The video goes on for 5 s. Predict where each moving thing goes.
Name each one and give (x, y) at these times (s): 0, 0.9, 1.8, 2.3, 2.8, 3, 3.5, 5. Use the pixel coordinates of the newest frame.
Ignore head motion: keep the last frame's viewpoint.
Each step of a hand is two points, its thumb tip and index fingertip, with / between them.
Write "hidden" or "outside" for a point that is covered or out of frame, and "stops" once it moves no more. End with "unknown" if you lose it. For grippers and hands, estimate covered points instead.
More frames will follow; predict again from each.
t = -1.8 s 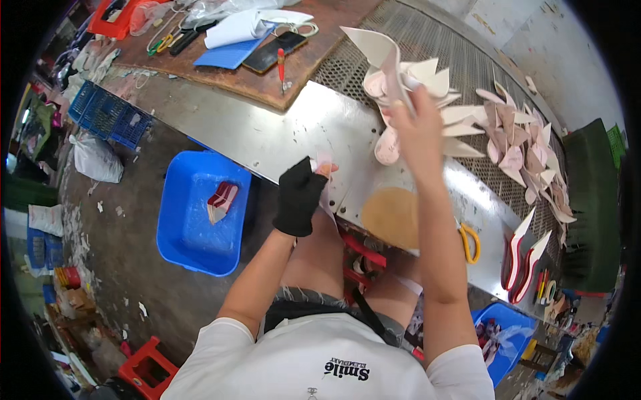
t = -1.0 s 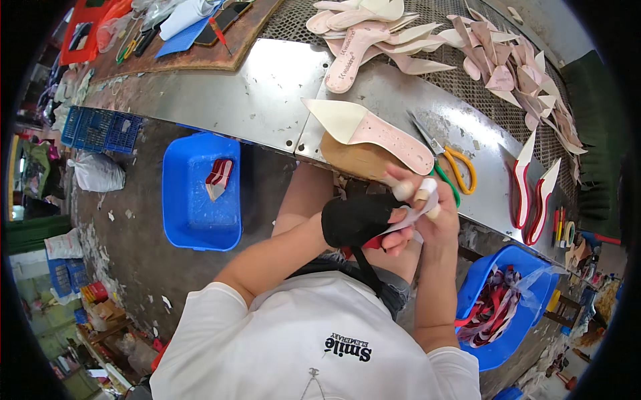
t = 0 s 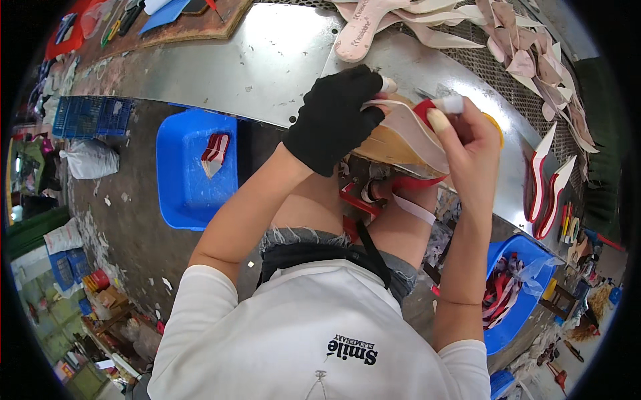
pointed pink and cream insole: (393, 115) (405, 126) (420, 144) (390, 120) (398, 173) (399, 170) (420, 161) (383, 149)
red binding strip with pale backing: (426, 112) (418, 113) (445, 153) (450, 163) (476, 171) (485, 165) (447, 159) (421, 157)
left hand: (387, 114)/(387, 88) (388, 107)/(400, 94) (415, 136)/(425, 121) (431, 154)/(437, 142) (399, 182)/(393, 156) (417, 168)/(408, 163) (421, 119)/(424, 117) (389, 121)/(394, 121)
right hand: (433, 117)/(436, 115) (426, 112)/(427, 108) (453, 166)/(456, 153) (444, 169)/(452, 160) (506, 184)/(498, 175) (504, 190)/(491, 177) (437, 179)/(442, 167) (438, 181)/(433, 166)

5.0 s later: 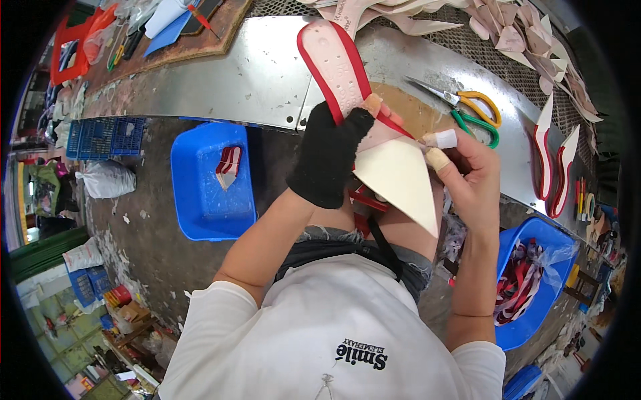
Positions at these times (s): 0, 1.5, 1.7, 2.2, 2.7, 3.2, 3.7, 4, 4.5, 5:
pointed pink and cream insole: (373, 135) (358, 131) (372, 133) (397, 130) (416, 147) (424, 176) (418, 179) (426, 205) (431, 136) (438, 133)
scissors with green and yellow handles: (457, 103) (413, 199) (462, 152) (478, 128) stops
red binding strip with pale backing: (411, 138) (386, 107) (398, 127) (426, 148) hidden hidden hidden (421, 213) hidden hidden
left hand: (373, 107)/(381, 108) (343, 102)/(361, 110) (367, 110)/(375, 114) (411, 133)/(404, 117) (402, 114)/(399, 120) (424, 163)/(411, 163) (423, 170)/(412, 162) (425, 163)/(445, 179) (408, 161)/(416, 117) (404, 180)/(412, 158)
right hand: (431, 160)/(425, 145) (400, 208)/(408, 193) (459, 164)/(473, 162) (440, 145)/(437, 150) (419, 153)/(436, 158) (447, 94)/(445, 113) (430, 105)/(442, 105) (460, 113)/(432, 100) (420, 142)/(421, 143) (462, 96)/(486, 75)

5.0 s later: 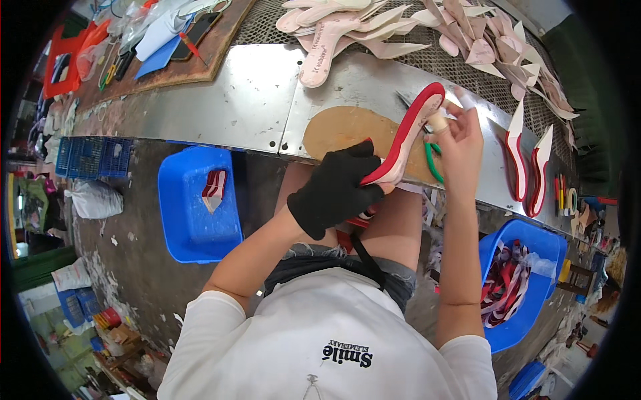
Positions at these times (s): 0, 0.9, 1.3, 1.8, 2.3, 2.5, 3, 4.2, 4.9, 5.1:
pointed pink and cream insole: (401, 150) (405, 159) (398, 150) (391, 152) (551, 163) (547, 157) (543, 168) stops
pointed pink and cream insole: hidden hidden hidden hidden (337, 4) (337, 4) (337, 4) (392, 1) (403, 86) (369, 123)
pointed pink insole with printed lettering: (329, 34) (329, 34) (329, 34) (329, 34) (329, 34) (329, 34) (329, 34) (361, 44) (352, 52) (352, 52)
scissors with green and yellow handles: (427, 135) (427, 135) (427, 135) (427, 135) (427, 135) (427, 135) (446, 103) hidden (464, 109) (464, 109)
red binding strip with pale backing: hidden hidden hidden hidden (302, 137) (303, 134) (271, 95) (340, 78) (310, 121) (359, 161)
left hand: (378, 195)/(385, 174) (377, 210)/(378, 185) (381, 200)/(381, 173) (372, 171)/(373, 150) (289, 125)/(296, 101) (288, 118)/(294, 109) (283, 90)/(284, 98) (330, 91)/(327, 87) (307, 121)/(316, 124) (356, 174)/(362, 196)
right hand: (429, 113)/(452, 91) (432, 92)/(431, 93) (429, 115)/(430, 98) (434, 124)/(433, 98) (543, 174)/(557, 176) (537, 168)/(547, 172) (447, 114)/(456, 99) (411, 33)/(417, 15) (446, 120)/(441, 104) (422, 136)/(418, 126)

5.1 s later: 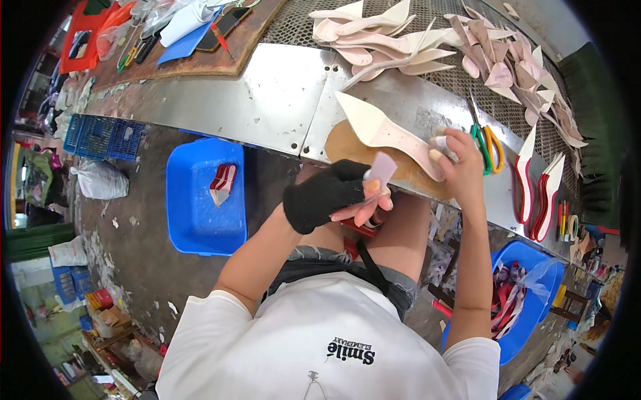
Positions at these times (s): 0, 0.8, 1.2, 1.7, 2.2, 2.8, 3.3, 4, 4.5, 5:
pointed pink and cream insole: (389, 135) (385, 133) (385, 136) (383, 143) (387, 148) (390, 148) (403, 160) (379, 147) (369, 182) (387, 170)
red binding strip with pale backing: (381, 172) (438, 156) (428, 179) (397, 132) (404, 138) (408, 146) (430, 164) (428, 191) (451, 177) (414, 171)
left hand: (378, 185)/(379, 206) (351, 117)/(340, 94) (376, 127)/(373, 107) (378, 137)/(374, 119) (379, 139)/(383, 122) (387, 138)/(399, 125) (404, 154)/(415, 135) (415, 184)/(416, 164) (382, 184)/(375, 177) (385, 130)/(390, 117)
right hand: (438, 153)/(435, 143) (440, 158)/(437, 158) (432, 176)/(433, 173) (401, 132)/(402, 130) (400, 136)/(404, 130) (408, 152)/(417, 149) (445, 172)/(445, 164) (428, 190)/(432, 181) (471, 192)/(463, 189) (412, 185)/(412, 176)

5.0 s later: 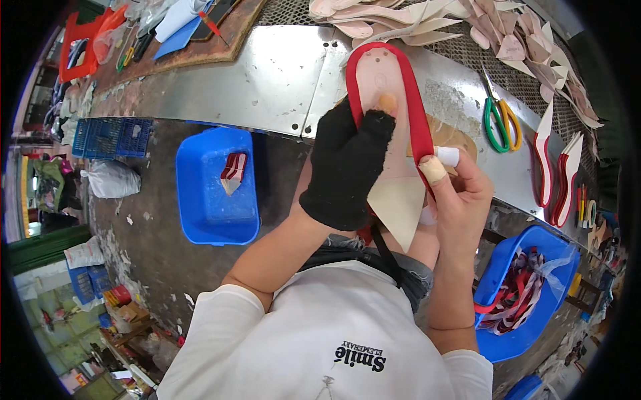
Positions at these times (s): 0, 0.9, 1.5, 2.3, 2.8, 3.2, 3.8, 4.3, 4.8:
pointed pink and cream insole: (393, 145) (407, 156) (387, 141) (353, 124) (358, 121) (387, 134) (406, 136) (430, 168) (427, 173)
scissors with green and yellow handles: (495, 105) (495, 105) (495, 105) (473, 166) (414, 196) (453, 126) (456, 132) stops
red binding strip with pale backing: (424, 145) (407, 152) (416, 150) (387, 108) (393, 106) (414, 136) (421, 151) hidden hidden
left hand: (387, 98)/(393, 86) (409, 131)/(417, 120) (379, 114)/(386, 126) (328, 104)/(354, 111) (337, 100)/(364, 108) (394, 130)/(385, 116) (411, 133)/(406, 122) (421, 148)/(419, 140) (424, 165)/(409, 164)
right hand: (423, 161)/(423, 152) (410, 155)/(410, 142) (429, 164)/(427, 153) (465, 180)/(466, 165) (394, 215)/(412, 195) (463, 148)/(460, 145) (425, 161)/(427, 167) (442, 122)/(445, 142) (453, 108)/(450, 113)

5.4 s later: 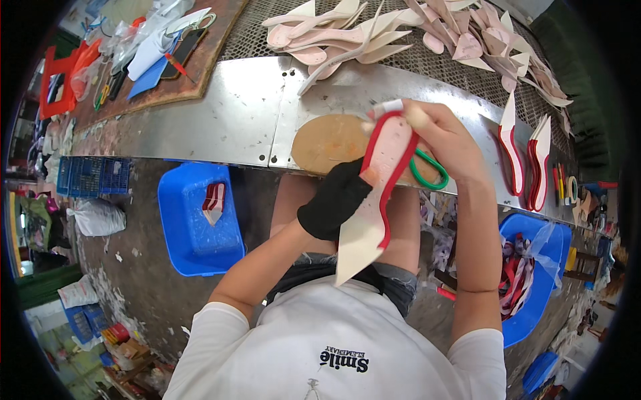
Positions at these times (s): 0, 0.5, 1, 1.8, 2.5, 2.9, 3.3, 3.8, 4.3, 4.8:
pointed pink and cream insole: (376, 192) (366, 159) (379, 165) (388, 158) (457, 101) (541, 151) (538, 156) stops
pointed pink insole with printed lettering: (343, 56) (343, 56) (343, 56) (343, 56) (343, 56) (343, 56) (343, 56) (346, 55) (374, 52) (338, 122)
scissors with green and yellow handles: (417, 152) (417, 152) (417, 152) (417, 152) (417, 152) (417, 152) (411, 132) (426, 108) stops
red binding strip with pale backing: hidden hidden (346, 212) (359, 191) (371, 172) (344, 156) (314, 127) (291, 141) (278, 130) (364, 139)
left hand: (382, 176)/(387, 186) (375, 168)/(370, 120) (368, 199)/(373, 170) (365, 203)/(366, 182) (338, 151)/(363, 135) (337, 136)/(347, 135) (312, 108)/(329, 112) (282, 124)/(300, 128) (280, 115)/(296, 116) (349, 152)/(371, 149)
right hand: (400, 119)/(382, 115) (387, 146)/(386, 142) (419, 107)/(415, 104) (420, 93)/(419, 97) (466, 146)/(470, 136) (536, 167)/(553, 170) (405, 151)/(411, 130) (337, 57)/(338, 71) (403, 75)/(405, 82) (395, 119)/(391, 108)

